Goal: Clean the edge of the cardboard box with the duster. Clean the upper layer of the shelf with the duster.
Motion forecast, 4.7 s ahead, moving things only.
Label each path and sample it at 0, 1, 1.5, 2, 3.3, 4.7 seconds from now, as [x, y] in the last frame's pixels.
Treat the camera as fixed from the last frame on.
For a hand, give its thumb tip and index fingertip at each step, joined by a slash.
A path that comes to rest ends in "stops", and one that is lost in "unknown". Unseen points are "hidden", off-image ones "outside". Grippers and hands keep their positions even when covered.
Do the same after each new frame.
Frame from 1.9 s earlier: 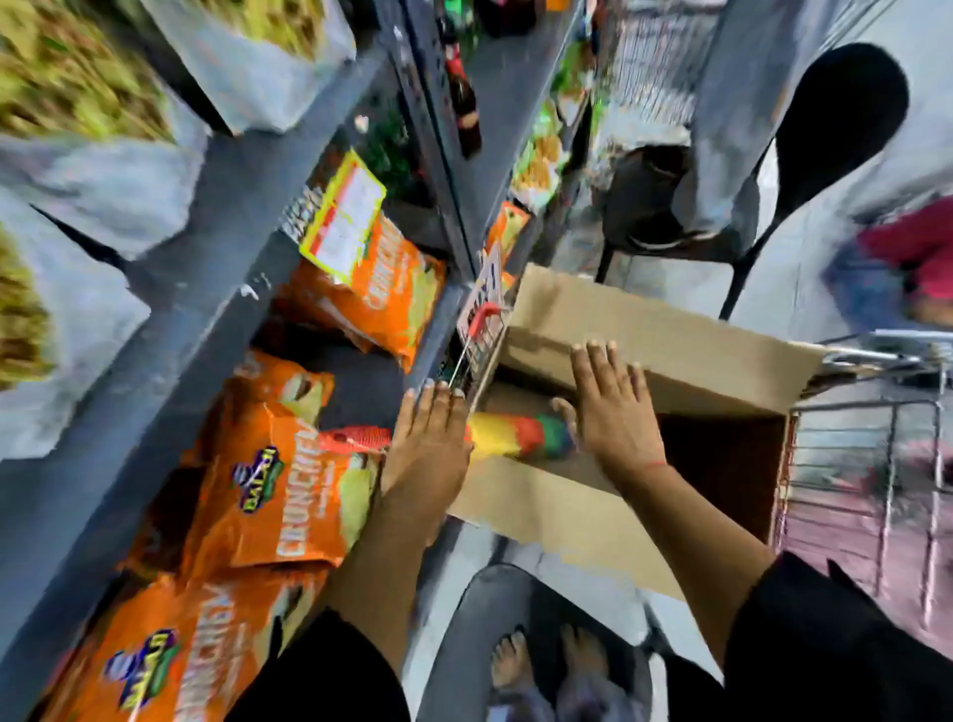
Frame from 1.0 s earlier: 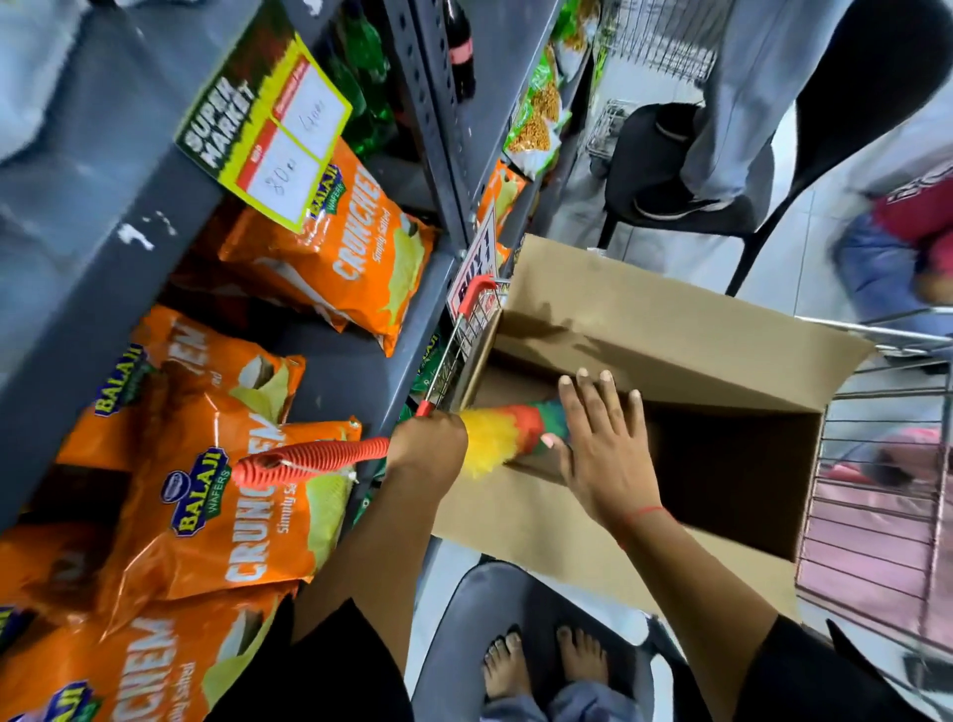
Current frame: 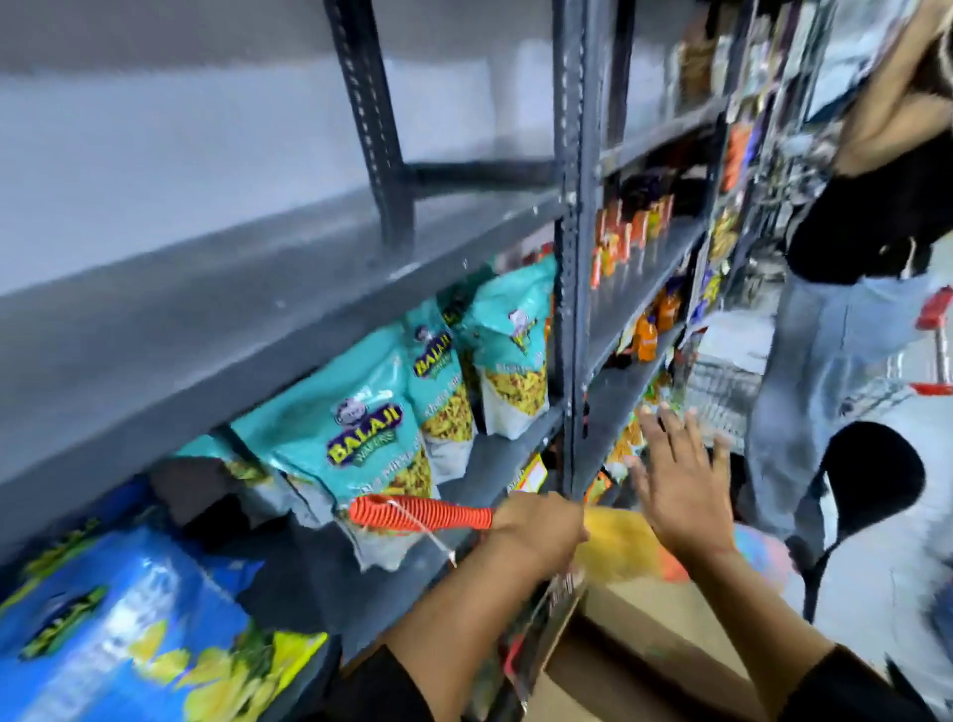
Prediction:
rainbow duster with red handle: [596, 542] [160, 290] [71, 276] outside outside hidden
left hand: [584, 524]/[561, 507] [127, 303]/[120, 329] [32, 292]/[38, 310] outside unknown
right hand: [623, 448]/[645, 422] [288, 172]/[350, 102] [241, 188]/[303, 114] [160, 170]/[245, 81] outside unknown

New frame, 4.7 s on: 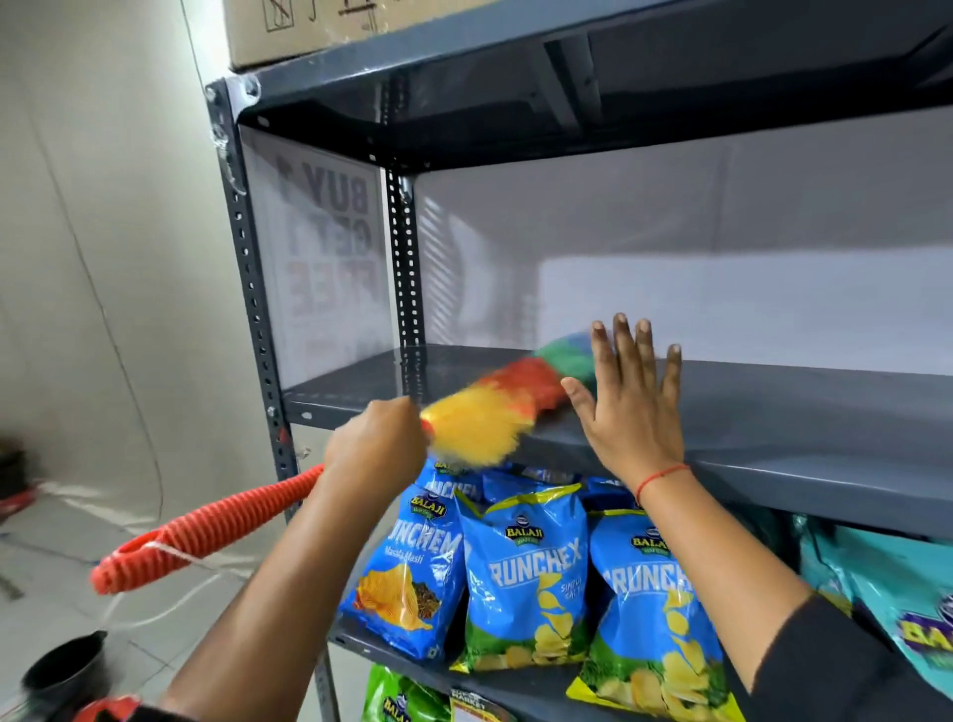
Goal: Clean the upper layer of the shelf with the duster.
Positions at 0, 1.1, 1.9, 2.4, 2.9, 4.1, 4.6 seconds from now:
rainbow duster with red handle: [447, 426] [306, 382] [296, 397] [282, 390] [434, 394] [696, 405] [814, 371]
left hand: [409, 426]/[412, 434] [266, 390]/[273, 396] [269, 395]/[262, 408] [262, 387]/[259, 394] [416, 390]/[417, 389] [665, 390]/[638, 398] [797, 363]/[766, 372]
right hand: [566, 377]/[599, 322] [517, 366]/[550, 320] [424, 383]/[452, 335] [440, 377]/[468, 335] [521, 367]/[559, 317] [859, 372]/outside [926, 372]/outside

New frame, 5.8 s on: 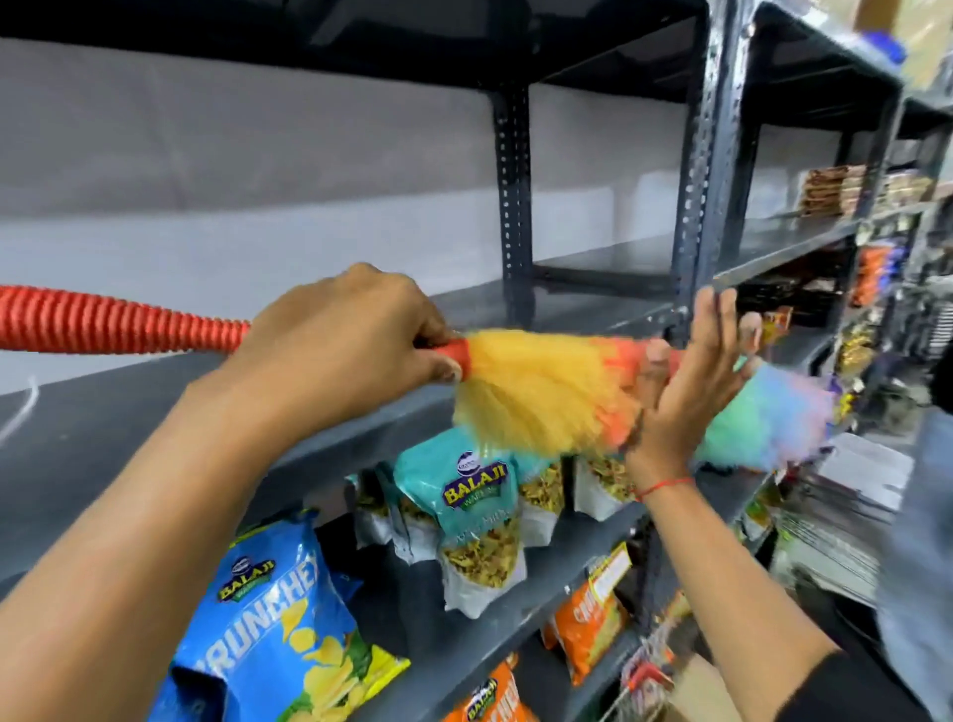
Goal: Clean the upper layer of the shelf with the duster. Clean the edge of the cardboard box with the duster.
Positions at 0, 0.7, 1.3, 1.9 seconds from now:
rainbow duster with red handle: [491, 380] outside outside outside
left hand: [473, 365]/[468, 342] [570, 701]/[568, 695] outside outside
right hand: [664, 327]/[705, 286] [729, 703]/[749, 673] outside outside

